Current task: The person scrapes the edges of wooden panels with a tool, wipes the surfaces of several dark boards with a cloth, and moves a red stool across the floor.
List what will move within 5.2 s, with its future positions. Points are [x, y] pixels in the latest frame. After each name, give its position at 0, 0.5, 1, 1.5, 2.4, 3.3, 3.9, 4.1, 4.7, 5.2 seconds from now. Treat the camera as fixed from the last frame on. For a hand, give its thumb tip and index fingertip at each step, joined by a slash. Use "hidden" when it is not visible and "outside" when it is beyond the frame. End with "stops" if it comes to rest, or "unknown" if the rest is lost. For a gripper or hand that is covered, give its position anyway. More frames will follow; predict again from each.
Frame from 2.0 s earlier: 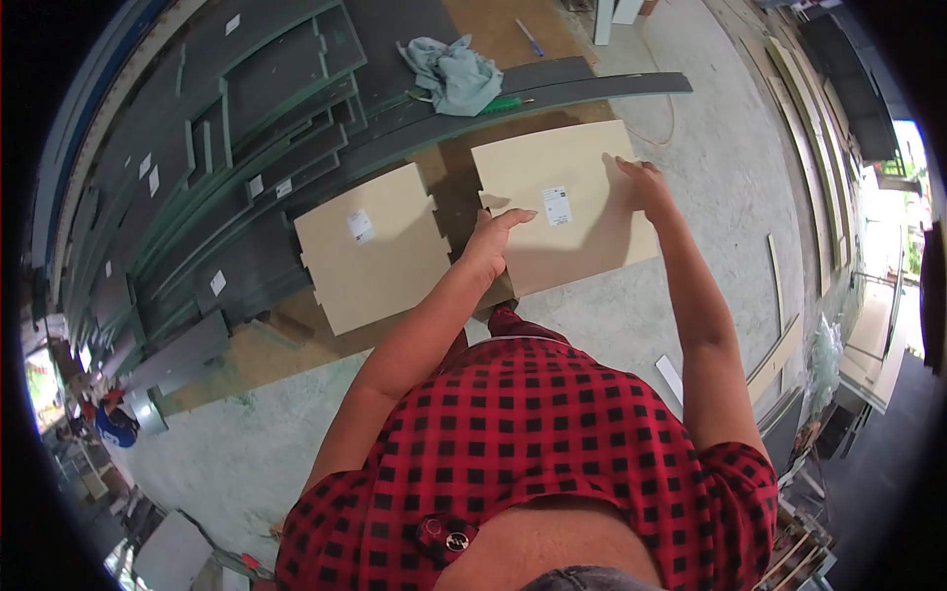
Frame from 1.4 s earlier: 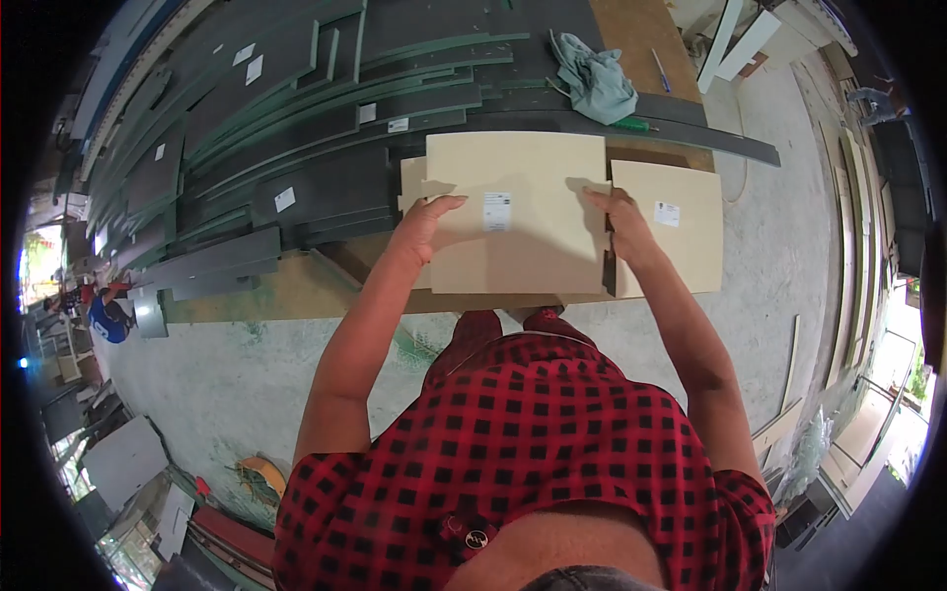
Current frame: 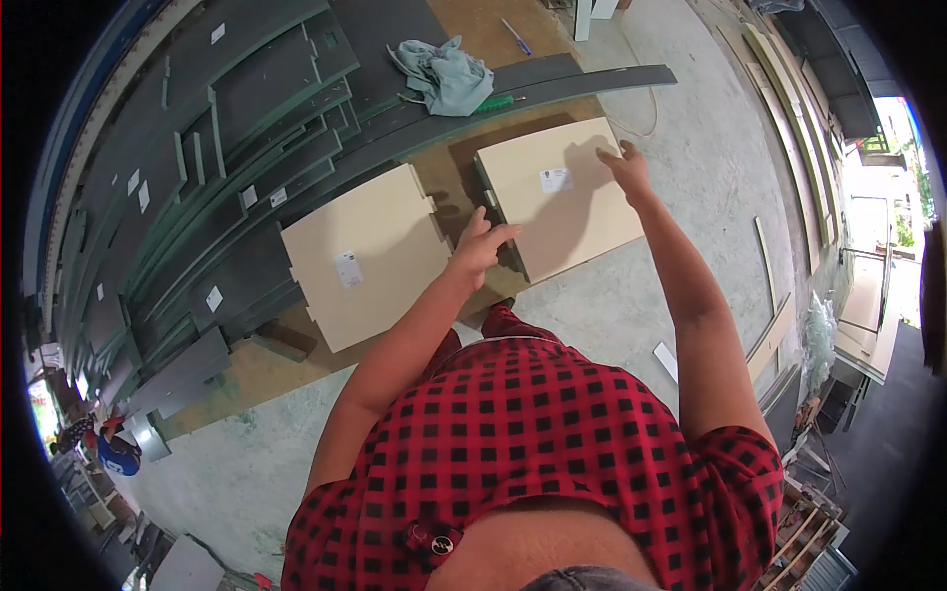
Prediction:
beige notched panel: [559, 197] [562, 196] [553, 212] [527, 219] [375, 257] [363, 260] stops
beige notched panel: hidden hidden hidden hidden [563, 194] [563, 194] [559, 197] [559, 199] [558, 215] [478, 199]
left hand: [518, 230]/[477, 208] [549, 216]/[520, 208] [543, 235]/[519, 223] [501, 263]/[462, 239] [323, 297]/[315, 284] [395, 260]/[342, 230] [549, 219]/[514, 208] [545, 214]/[520, 205] [534, 228]/[509, 219] [415, 239]/[414, 216]
right hand: [596, 153]/[618, 142] [605, 162]/[613, 165] [595, 183]/[611, 180] [578, 201]/[583, 206] [394, 240]/[408, 238] [500, 201]/[519, 186] [607, 181]/[620, 177] [606, 179]/[612, 180] [615, 203]/[612, 208] [581, 180]/[576, 178]

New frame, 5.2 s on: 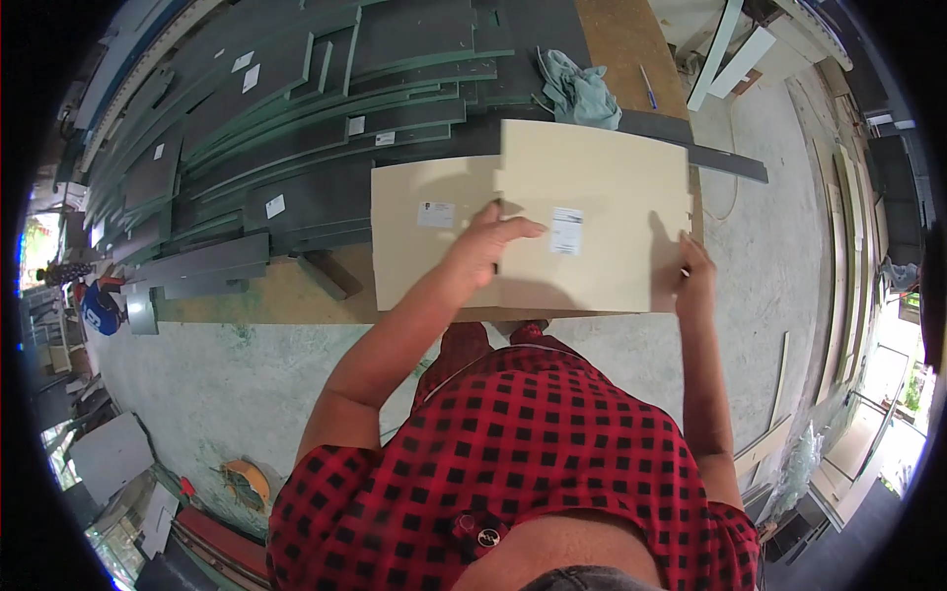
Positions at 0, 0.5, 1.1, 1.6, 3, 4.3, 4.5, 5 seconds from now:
beige notched panel: [593, 219] [443, 234] [450, 229] [467, 229] [467, 229] hidden hidden hidden
beige notched panel: hidden [634, 241] [634, 241] [634, 241] [648, 244] [438, 231] stops
left hand: [540, 229]/[537, 210] [386, 248]/[392, 237] [390, 242]/[393, 235] [440, 235]/[400, 197] [622, 263]/[603, 259] [361, 262]/[362, 256] stops
right hand: [681, 239]/[674, 235] [511, 238]/[540, 230] [508, 249]/[531, 236] [645, 237]/[651, 237] [706, 252]/[698, 255] [552, 230]/[544, 249] [544, 231]/[540, 251] [527, 246]/[536, 257]

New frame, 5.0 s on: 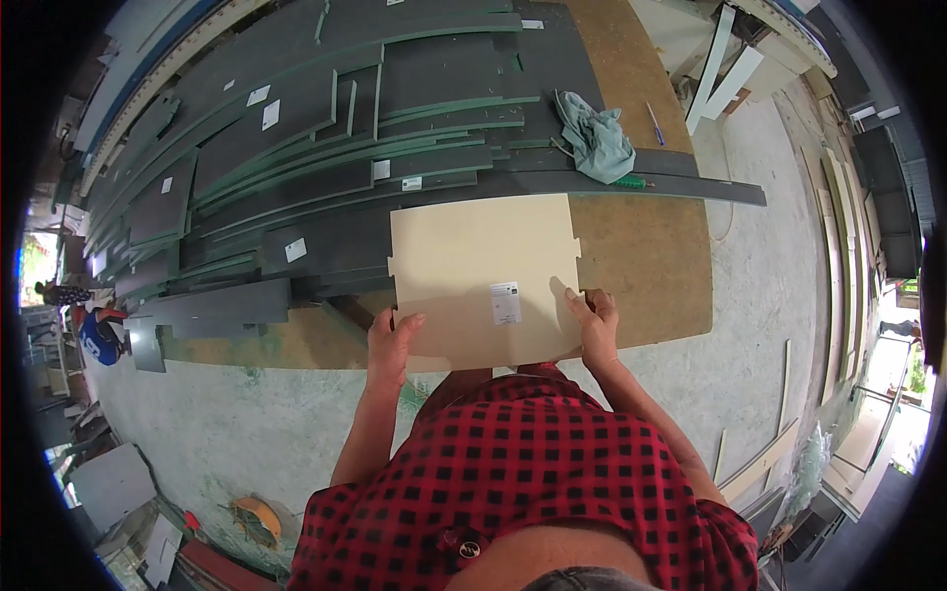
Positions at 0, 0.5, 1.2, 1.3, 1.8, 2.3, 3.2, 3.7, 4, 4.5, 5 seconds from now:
pale blue-green cloth: [596, 140] [596, 140] [596, 140] [596, 140] [596, 140] [595, 135] [779, 238] [703, 456] [660, 508] [580, 505] [502, 453]
left hand: [417, 316]/[414, 310] [416, 313]/[381, 286] [355, 335]/[345, 330] [359, 339]/[346, 332] [432, 307]/[411, 265] [495, 324]/[495, 264] unknown
right hand: [570, 295]/[576, 304] [557, 305]/[577, 294] [538, 344]/[557, 308] [537, 350]/[556, 314] [602, 396]/[630, 379] [587, 177]/[607, 151] [820, 290]/[842, 272] [681, 544]/[726, 506] outside/[694, 559] [562, 524]/[558, 508] [481, 493]/[474, 480]

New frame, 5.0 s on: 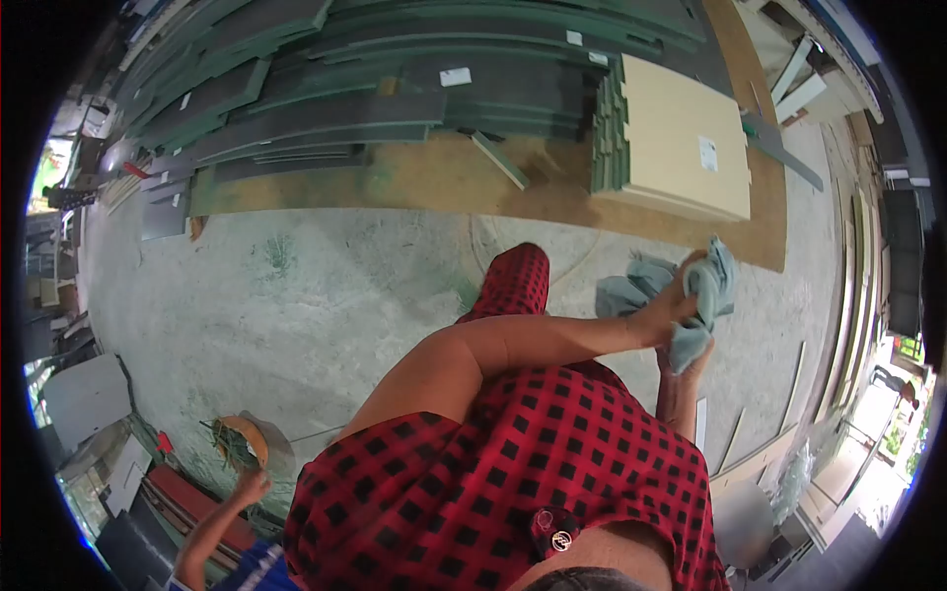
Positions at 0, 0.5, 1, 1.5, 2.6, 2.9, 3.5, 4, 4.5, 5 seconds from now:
pale blue-green cloth: [688, 298] [719, 253] [585, 107] [534, 103] [545, 23] outside outside outside outside outside
left hand: [707, 303]/[703, 249] [494, 166]/[524, 130] [336, 102]/[346, 101] [351, 0]/[354, 1] outside outside outside outside outside outside
right hand: [700, 321]/[690, 308] [736, 258]/[731, 248] [596, 89]/[594, 82] [545, 82]/[550, 79] outside outside outside outside outside outside

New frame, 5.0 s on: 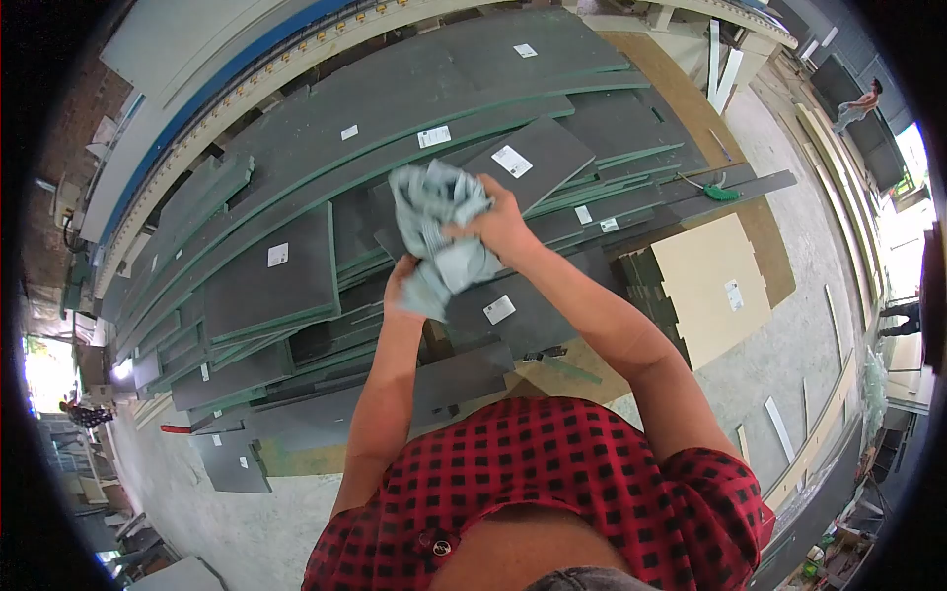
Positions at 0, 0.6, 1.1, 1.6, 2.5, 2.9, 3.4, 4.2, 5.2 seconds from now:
pale blue-green cloth: [441, 229] [445, 224] [601, 171] [600, 206] [500, 202] [590, 175] [514, 306] [592, 351] [589, 377]
dark grey board with white label: [496, 188] [491, 194] [474, 200] [494, 229] [487, 270] [505, 264] [501, 291] [477, 284] [412, 376]
left hand: [403, 247]/[423, 233] [413, 249]/[425, 238] [418, 242]/[412, 230] [425, 289]/[424, 257] [414, 331]/[417, 331] [403, 328]/[413, 316] [424, 341]/[443, 315] [430, 323]/[426, 314] [349, 429]/[354, 423]
right hand: [448, 235]/[454, 187] [460, 241]/[437, 197] [615, 172]/[621, 149] [610, 194]/[599, 187] [511, 204]/[500, 170] [611, 170]/[611, 147] [529, 305]/[515, 266] [605, 347]/[608, 328] [599, 373]/[601, 360]

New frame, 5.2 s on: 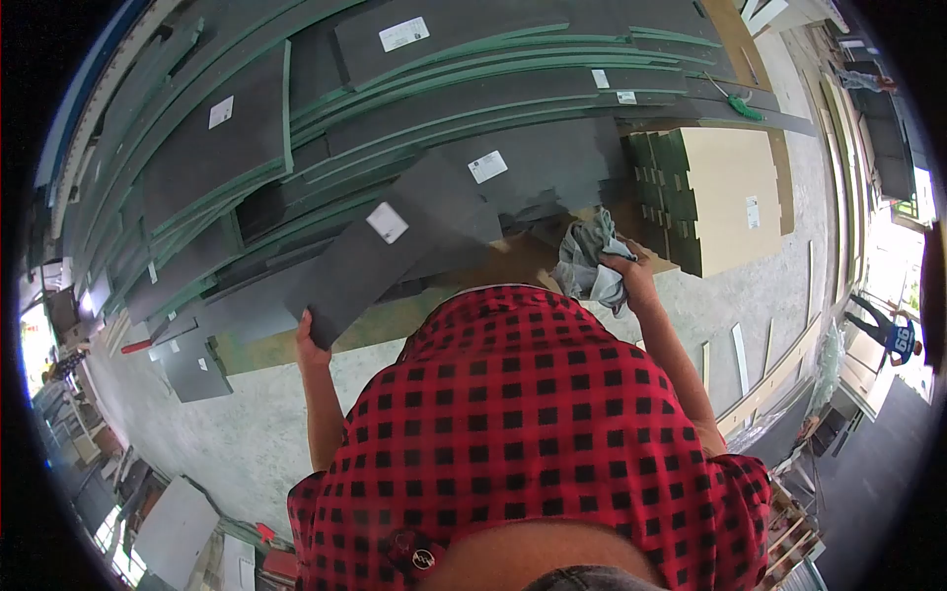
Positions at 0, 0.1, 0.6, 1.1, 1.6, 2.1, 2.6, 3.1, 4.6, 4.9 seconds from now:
pale blue-green cloth: [592, 260] [588, 259] [583, 259] [583, 248] [579, 258] [577, 259] [581, 271] [586, 212] [477, 197] [606, 222]
dark grey board with white label: [377, 244] [355, 256] [325, 258] [300, 273] stops
long narrow dark grey board: [281, 295] [281, 295] [281, 295] [361, 262] [365, 273] [335, 291] [340, 279] stops
left hand: [305, 312]/[310, 304] [296, 329]/[302, 320] [295, 329]/[287, 336] [448, 260]/[430, 203] [490, 237]/[492, 229] [470, 253]/[472, 250] [442, 198]/[421, 184] [437, 189]/[422, 184] [443, 145]/[444, 147] [446, 137]/[443, 138]
right hand: [605, 257]/[607, 243] [602, 254]/[604, 240] [593, 255]/[596, 238] [596, 243]/[599, 225] [596, 274]/[596, 259] [592, 266]/[593, 247] [591, 267]/[594, 248] [602, 207]/[614, 189] [495, 237]/[485, 193] [622, 225]/[626, 203]

